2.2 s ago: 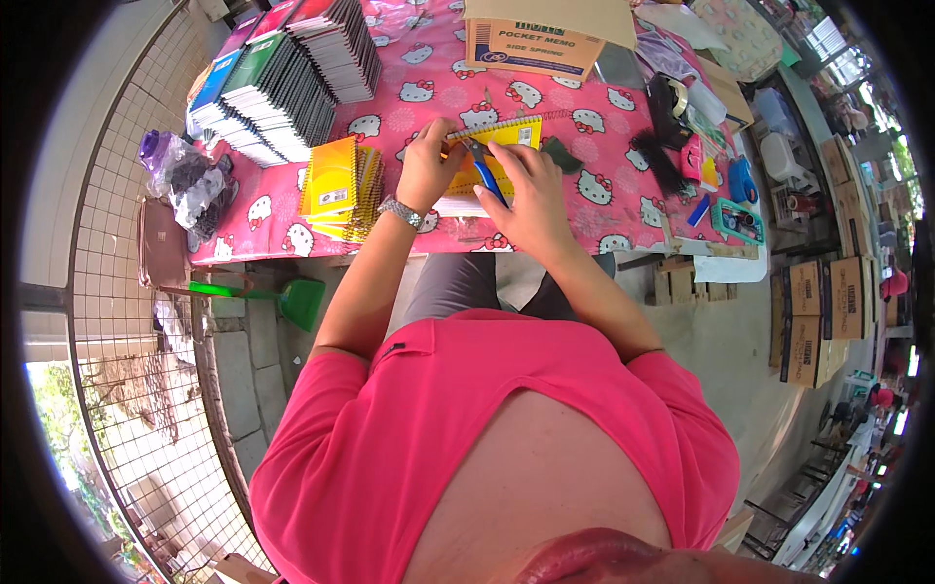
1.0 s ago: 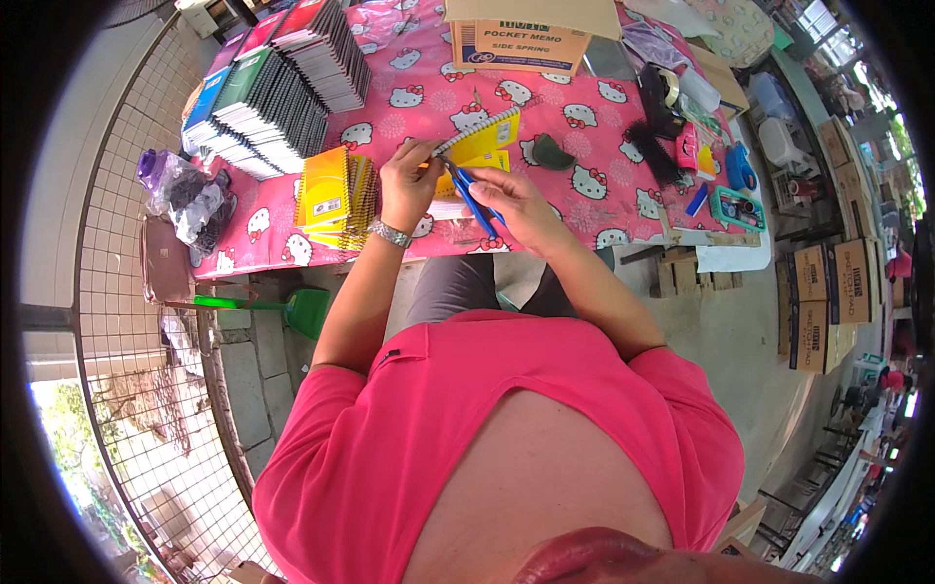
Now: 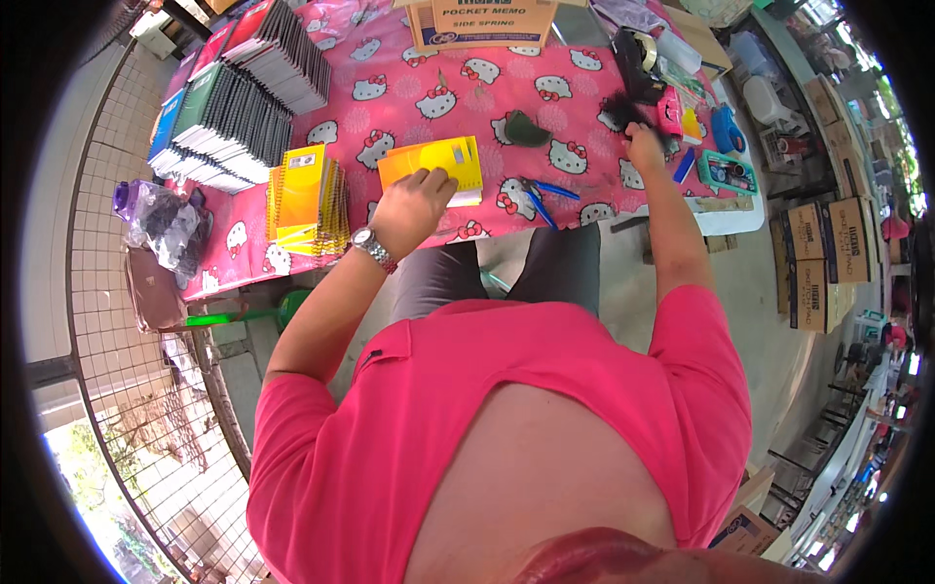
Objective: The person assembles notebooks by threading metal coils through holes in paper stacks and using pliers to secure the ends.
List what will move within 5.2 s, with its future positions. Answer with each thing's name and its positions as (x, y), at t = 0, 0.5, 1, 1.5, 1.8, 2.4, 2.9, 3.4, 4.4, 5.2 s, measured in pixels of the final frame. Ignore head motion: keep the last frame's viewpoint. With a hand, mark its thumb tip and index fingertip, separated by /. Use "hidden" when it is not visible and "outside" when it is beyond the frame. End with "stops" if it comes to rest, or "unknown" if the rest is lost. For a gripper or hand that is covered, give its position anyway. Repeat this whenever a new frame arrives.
dark green rubber pad: (524, 130) (524, 130) (524, 130) (524, 130) (524, 130) (494, 115) (493, 124) (479, 137) (453, 122) (520, 130)
yellow pocket notebook: (430, 164) (415, 142) (415, 142) (417, 138) (419, 141) (411, 145) (428, 143) (431, 148) (448, 151) (456, 132)
black metal spiral coil: hidden hidden hidden (501, 142) (491, 149) (462, 157) (479, 158) (478, 158) (469, 153) (466, 110)
left hand: (439, 206)/(448, 190) (443, 154)/(443, 136) (450, 149)/(446, 137) (452, 146)/(447, 135) (459, 154)/(457, 135) (448, 165)/(439, 141) (458, 167)/(440, 145) (449, 165)/(437, 141) (419, 151)/(413, 132) (415, 132)/(408, 123)
right hand: (627, 139)/(627, 129) (591, 137)/(598, 119) (514, 126)/(504, 111) (497, 147)/(486, 132) (493, 153)/(487, 125) (493, 116)/(488, 99) (507, 109)/(469, 101) (499, 145)/(465, 116) (466, 133)/(434, 111) (508, 135)/(521, 110)

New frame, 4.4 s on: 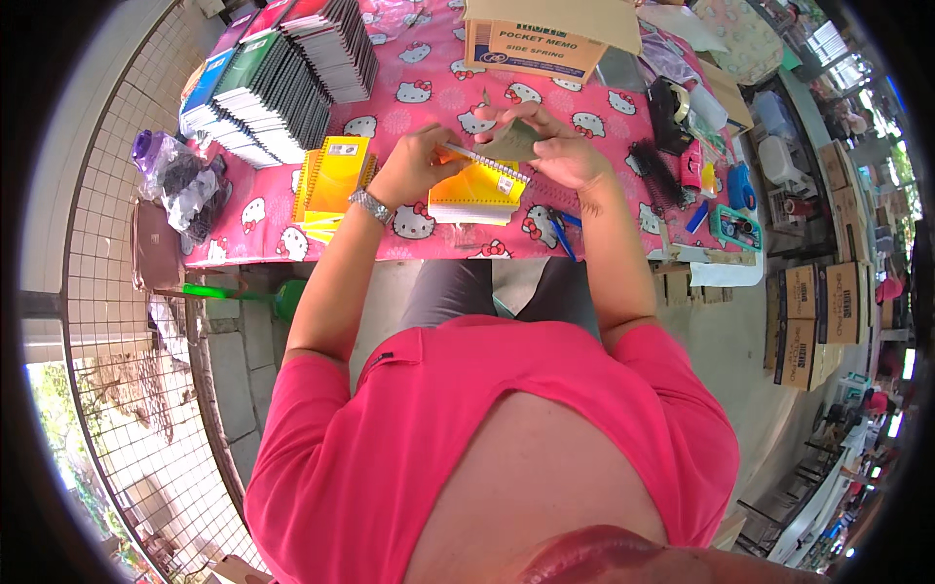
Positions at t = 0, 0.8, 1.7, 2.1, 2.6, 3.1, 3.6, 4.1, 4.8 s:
blue-handled pliers: (562, 229) (562, 229) (476, 181) (472, 179) (574, 219) stops
dark green rubber pad: (511, 142) (552, 159) stops
yellow pocket notebook: (484, 168) (494, 151) (493, 156) (492, 145) (352, 114) (340, 174) (338, 131) (504, 148) (494, 248)
stack of yellow spiral notebooks: (335, 196) (335, 196) (335, 196) (335, 196) (335, 196) (331, 206) (334, 158) (502, 133) (506, 146)
black metal spiral coil: (511, 174) (512, 131) (499, 136) (500, 128) hidden hidden hidden hidden hidden
left hand: (461, 163)/(457, 143) (460, 144)/(454, 134) (454, 146)/(449, 137) (451, 158)/(451, 144) (357, 112)/(359, 96) (319, 158)/(317, 161) (332, 139)/(334, 130) (507, 137)/(474, 91) (514, 146)/(469, 111)
right hand: (516, 154)/(489, 127) (539, 162)/(555, 140) (478, 209)/(492, 161) (470, 198)/(478, 154) (566, 222)/(584, 202) (342, 178)/(338, 185) (336, 159)/(351, 137) (512, 174)/(538, 79) (511, 242)/(586, 182)

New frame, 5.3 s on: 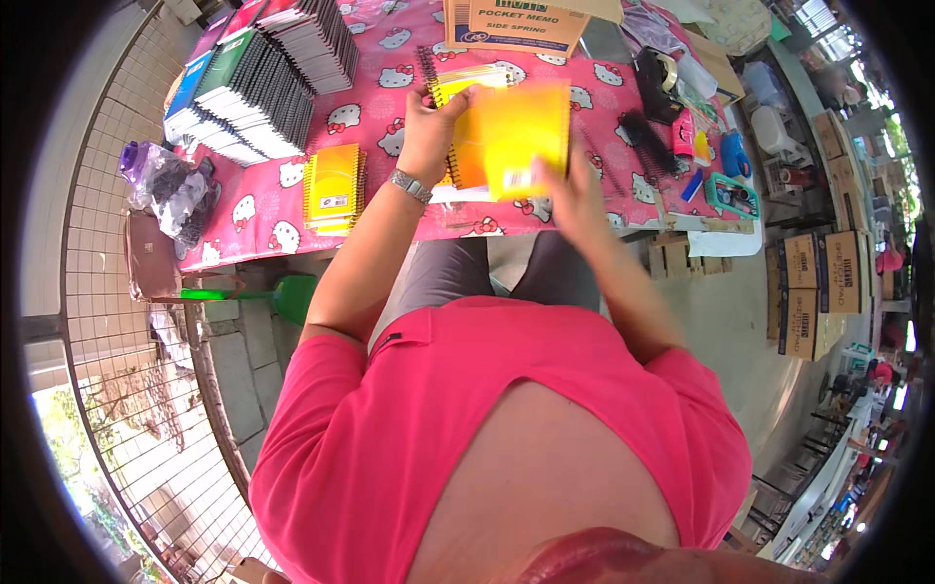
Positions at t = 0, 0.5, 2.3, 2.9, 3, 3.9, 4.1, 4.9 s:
yellow pocket notebook: (523, 137) (518, 123) (342, 174) (320, 194) (328, 165) (502, 144) (502, 146) (477, 145)
stack of yellow spiral notebooks: (467, 114) (520, 93) (338, 185) (321, 189) (332, 151) (500, 115) (495, 115) (472, 114)
left hand: (473, 88)/(447, 86) (508, 108)/(476, 65) (290, 161)/(268, 148) (299, 198)/(313, 180) (299, 184)/(317, 144) (487, 160)/(451, 105) (497, 166)/(455, 107) (488, 152)/(448, 98)
right hand: (534, 161)/(538, 144) (513, 160)/(510, 89) (358, 178)/(369, 183) (327, 213)/(349, 168) (336, 194)/(371, 107) (489, 177)/(517, 85) (485, 182)/(508, 92) (500, 162)/(499, 77)

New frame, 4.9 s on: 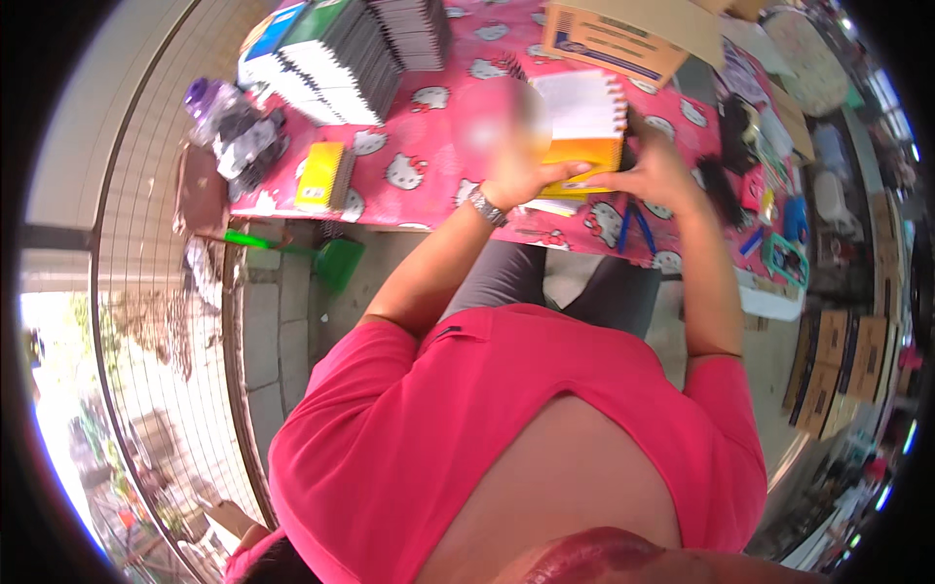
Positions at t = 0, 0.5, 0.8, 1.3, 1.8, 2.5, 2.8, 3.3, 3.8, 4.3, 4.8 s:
yellow pocket notebook: (579, 164) (298, 151) (293, 164) (291, 162) (324, 155) stops
stack of yellow spiral notebooks: (577, 131) (309, 151) (307, 167) (309, 169) (342, 168) stops
yellow pocket notebook: (549, 170) (549, 170) (549, 170) (549, 170) (549, 170) (546, 166) (532, 144) (534, 152) (535, 153) (542, 167) (538, 169)
black metal spiral coil: hidden hidden hidden hidden hidden hidden (607, 161) (599, 173) (575, 178) (581, 185) (583, 181)
left hand: (577, 169)/(546, 106) (301, 120)/(313, 144) (301, 146)/(300, 169) (294, 142)/(302, 167) (314, 95)/(308, 84) (539, 156)/(551, 150) (558, 158)/(562, 144) (567, 169)/(577, 152) (566, 169)/(567, 160) (563, 186)/(555, 161) (566, 185)/(554, 151)
right hand: (588, 181)/(600, 98) (311, 146)/(324, 150) (298, 162)/(318, 172) (296, 147)/(329, 170) (696, 139)/(701, 137) (620, 165)/(618, 149) (602, 164)/(599, 149) (594, 169)/(598, 141) (598, 151)/(606, 136) (603, 187)/(578, 154) (604, 183)/(576, 154)

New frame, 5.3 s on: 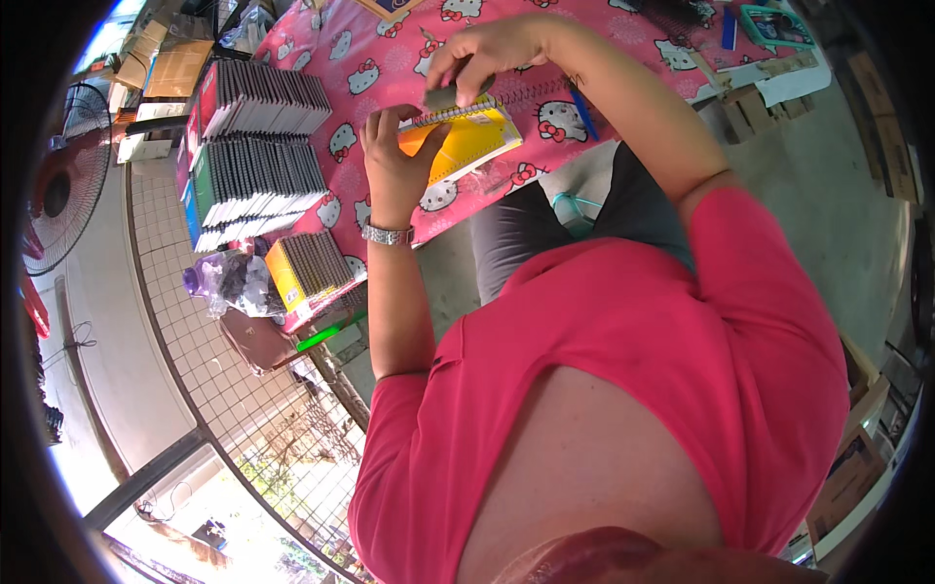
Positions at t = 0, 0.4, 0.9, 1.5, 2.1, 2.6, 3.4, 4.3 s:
blue-handled pliers: (583, 111) (583, 111) (583, 111) (523, 129) (446, 158) (430, 159) (423, 148) (586, 91)
dark green rubber pad: (446, 96) (426, 84) (424, 89) (522, 51) stops
yellow pocket notebook: (446, 126) (450, 122) (443, 115) (445, 104) (443, 98) (443, 98) (442, 99) (373, 207)
black metal spiral coil: (482, 105) (464, 98) (458, 106) (435, 83) (434, 71) (438, 79) (434, 81) hidden
left hand: (443, 128)/(414, 114) (432, 125)/(410, 117) (427, 120)/(407, 114) (406, 125)/(398, 127) (402, 126)/(395, 124) (402, 138)/(397, 124) (403, 141)/(398, 126) (376, 207)/(357, 203)
right hand: (461, 94)/(415, 97) (436, 86)/(400, 93) (435, 101)/(410, 102) (566, 117)/(567, 76) (464, 180)/(430, 140) (453, 180)/(417, 146) (455, 176)/(424, 152) (628, 9)/outside

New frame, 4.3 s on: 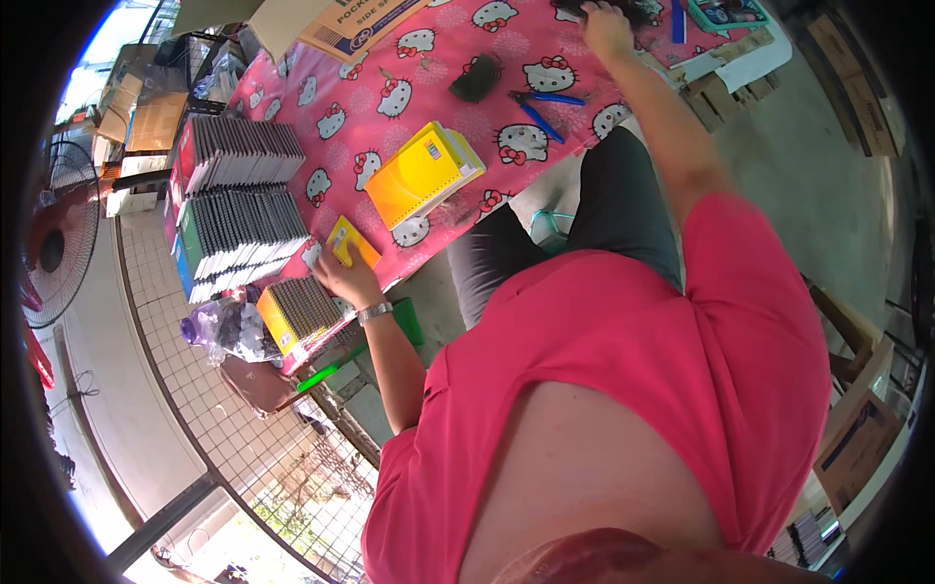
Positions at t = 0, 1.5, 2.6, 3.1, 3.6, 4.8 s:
blue-handled pliers: (538, 107) (538, 107) (538, 107) (538, 107) (538, 107) (433, 174)
dark green rubber pad: (475, 79) (475, 79) (440, 117) (436, 107) (401, 121) (474, 85)
yellow pocket notebook: (416, 172) (390, 159) (415, 153) (414, 157) (409, 143) (409, 128)
black metal spiral coil: hidden (455, 124) (459, 132) (458, 137) (434, 128) (398, 112)
left hand: (356, 243)/(337, 242) (430, 143)/(419, 125) (441, 147)/(413, 138) (440, 150)/(407, 137) (405, 150)/(381, 141) (379, 154)/(370, 148)
right hand: (580, 18)/(585, 8) (446, 134)/(428, 107) (460, 114)/(419, 111) (455, 116)/(407, 114) (416, 109)/(382, 118) (456, 195)/(430, 148)

